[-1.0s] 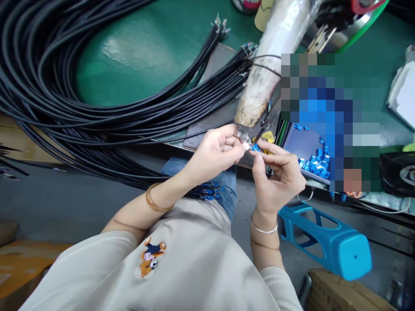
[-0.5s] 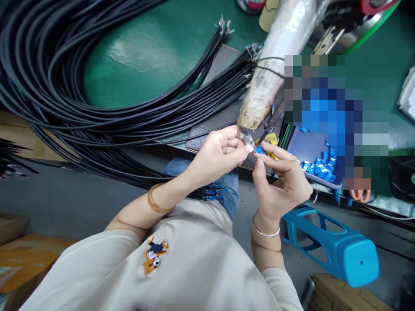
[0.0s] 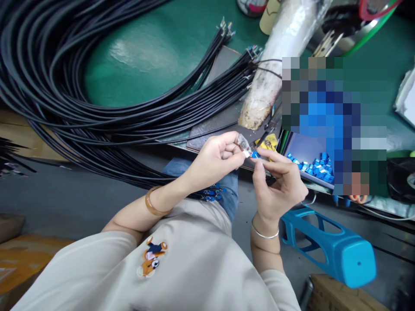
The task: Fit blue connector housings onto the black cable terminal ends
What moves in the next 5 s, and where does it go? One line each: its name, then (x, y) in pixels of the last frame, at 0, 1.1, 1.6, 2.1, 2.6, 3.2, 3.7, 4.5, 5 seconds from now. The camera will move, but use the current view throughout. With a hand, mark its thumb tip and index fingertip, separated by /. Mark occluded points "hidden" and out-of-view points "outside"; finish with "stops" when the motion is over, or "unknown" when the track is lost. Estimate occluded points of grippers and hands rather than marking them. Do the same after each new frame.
black cable with terminal end: (233, 149) (226, 169) (226, 173) (227, 176) (227, 170) (229, 156) (231, 158) (231, 161) (230, 163)
blue connector housing: (255, 155) (250, 178) (250, 179) (258, 180) (256, 170) (254, 157) stops
left hand: (248, 156)/(243, 155) (243, 178)/(232, 182) (244, 176)/(244, 174) (249, 183)/(252, 186) (245, 172)/(244, 171) (246, 158)/(241, 155) (249, 160)/(242, 155) (246, 165)/(245, 160) (243, 165)/(247, 160)
right hand: (254, 164)/(258, 163) (255, 176)/(249, 172) (250, 171)/(251, 177) (263, 171)/(257, 186) (261, 166)/(258, 176) (287, 170)/(298, 167) (255, 161)/(258, 158) (250, 164)/(256, 165) (251, 165)/(253, 166)

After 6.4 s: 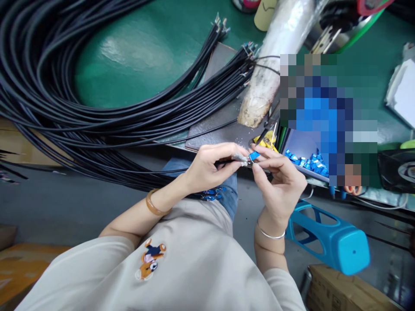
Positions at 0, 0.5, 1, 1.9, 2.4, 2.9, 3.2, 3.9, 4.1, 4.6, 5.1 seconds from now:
black cable with terminal end: (229, 162) (228, 164) (228, 162) (233, 153) (235, 150) (234, 150) (234, 150) (230, 159) (229, 161) (226, 163) (230, 154)
blue connector housing: (254, 156) (254, 159) (253, 160) (256, 148) (261, 144) (259, 145) (260, 145) (257, 160) (257, 164) (251, 160) (256, 152)
left hand: (244, 165)/(247, 164) (241, 165)/(247, 169) (244, 164)/(244, 160) (249, 153)/(246, 153) (253, 148)/(250, 149) (252, 149)/(248, 150) (251, 149)/(252, 149) (246, 166)/(243, 166) (243, 169)/(240, 170) (245, 162)/(239, 167) (249, 156)/(241, 161)
right hand: (253, 165)/(256, 167) (252, 168)/(253, 169) (256, 163)/(258, 163) (254, 157)/(258, 153) (259, 152)/(259, 152) (257, 153)/(258, 153) (257, 155)/(259, 152) (262, 161)/(264, 161) (264, 163)/(262, 160) (255, 162)/(256, 164) (268, 162)/(273, 158)

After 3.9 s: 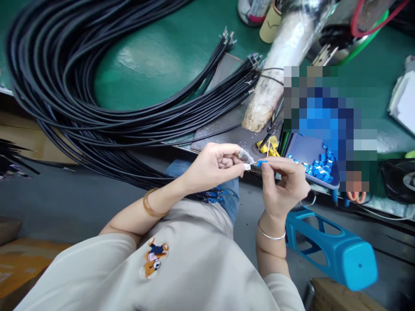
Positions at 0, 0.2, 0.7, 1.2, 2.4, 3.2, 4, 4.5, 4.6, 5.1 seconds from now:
black cable with terminal end: (233, 162) (232, 163) (230, 165) (234, 157) (236, 154) (237, 156) (227, 170) hidden hidden hidden
blue connector housing: (260, 163) (260, 167) (254, 164) (259, 156) (261, 155) (260, 156) (236, 184) hidden hidden hidden
black cable with terminal end: hidden hidden hidden hidden hidden hidden hidden (247, 183) (243, 207) (216, 150)
thin metal pick: (268, 148) hidden hidden hidden hidden hidden hidden hidden (328, 155) hidden
left hand: (249, 169)/(246, 169) (246, 172)/(243, 172) (249, 165)/(242, 170) (252, 160)/(244, 164) (258, 156)/(248, 160) (259, 159)/(247, 162) (238, 171)/(238, 171) (236, 184)/(237, 181) (241, 211)/(242, 212) (231, 155)/(232, 153)
right hand: (264, 165)/(267, 164) (267, 167)/(265, 163) (258, 166)/(259, 168) (270, 166)/(276, 162) (259, 163)/(262, 162) (258, 164)/(260, 167) (304, 169)/(305, 173) unknown

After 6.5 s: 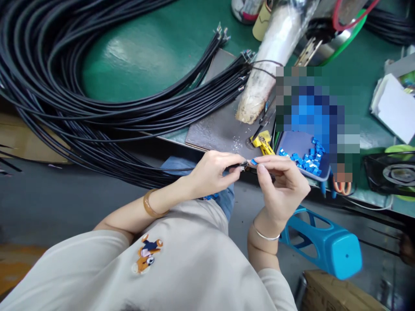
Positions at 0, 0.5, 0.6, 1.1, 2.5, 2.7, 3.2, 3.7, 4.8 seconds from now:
black cable with terminal end: (232, 167) (244, 199) (238, 170) (231, 152) (229, 151) stops
blue connector housing: (254, 162) (296, 159) (290, 160) (259, 155) (267, 153) (252, 155) (252, 145) (256, 143) (252, 152)
left hand: (242, 168)/(247, 169) (249, 198)/(242, 204) (252, 179)/(243, 185) (243, 162)/(241, 162) (245, 160)/(239, 161) (246, 158)/(239, 157) (249, 147)/(240, 153) (249, 144)/(242, 151) (248, 151)/(240, 157)
right hand: (260, 165)/(261, 167) (296, 162)/(301, 166) (294, 165)/(298, 169) (262, 163)/(265, 166) (267, 161)/(269, 160) (257, 164)/(259, 164) (251, 156)/(255, 159) (252, 152)/(255, 155) (250, 160)/(253, 162)

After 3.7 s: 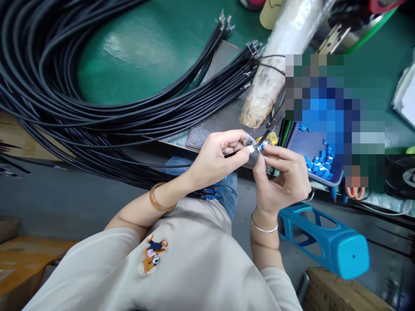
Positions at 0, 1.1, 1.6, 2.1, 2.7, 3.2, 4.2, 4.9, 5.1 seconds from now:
blue connector housing: (261, 148) (258, 158) (256, 154) (254, 148) (259, 145) (259, 146) (253, 158) (258, 154) (260, 151)
left hand: (254, 150)/(246, 157) (253, 158)/(244, 163) (253, 161)/(243, 165) (249, 152)/(244, 158) (254, 150)/(246, 155) (252, 152)/(245, 156) (252, 162)/(243, 165) (248, 154)/(243, 160) (249, 152)/(244, 158)
right hand: (257, 158)/(260, 161) (255, 166)/(258, 169) (257, 160)/(258, 162) (254, 158)/(256, 163) (257, 156)/(259, 160) (257, 156)/(259, 159) (256, 161)/(258, 164) (257, 158)/(258, 162) (258, 156)/(259, 159)

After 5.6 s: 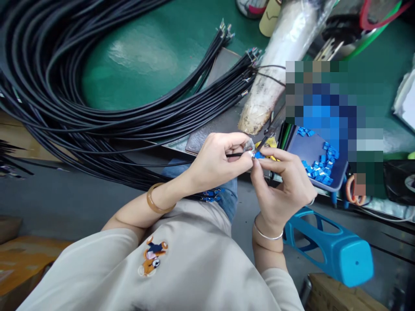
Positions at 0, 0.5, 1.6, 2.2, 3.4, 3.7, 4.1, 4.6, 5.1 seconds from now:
black cable with terminal end: (235, 155) (232, 163) (225, 173) (226, 171) (224, 168) (226, 162) (233, 158) stops
blue connector housing: (259, 155) (258, 163) (253, 177) (256, 174) (251, 165) (252, 159) (256, 153) (259, 151) (260, 151)
left hand: (248, 156)/(243, 163) (249, 166)/(243, 168) (242, 178)/(237, 182) (247, 174)/(246, 174) (243, 169)/(239, 166) (245, 164)/(241, 161) (248, 159)/(243, 158) stops
right hand: (257, 163)/(256, 166) (259, 167)/(261, 171) (258, 176)/(252, 172) (263, 170)/(261, 172) (283, 172)/(289, 162) (257, 171)/(261, 167) (257, 165)/(261, 172) (257, 163)/(261, 166) (258, 162)/(260, 166)

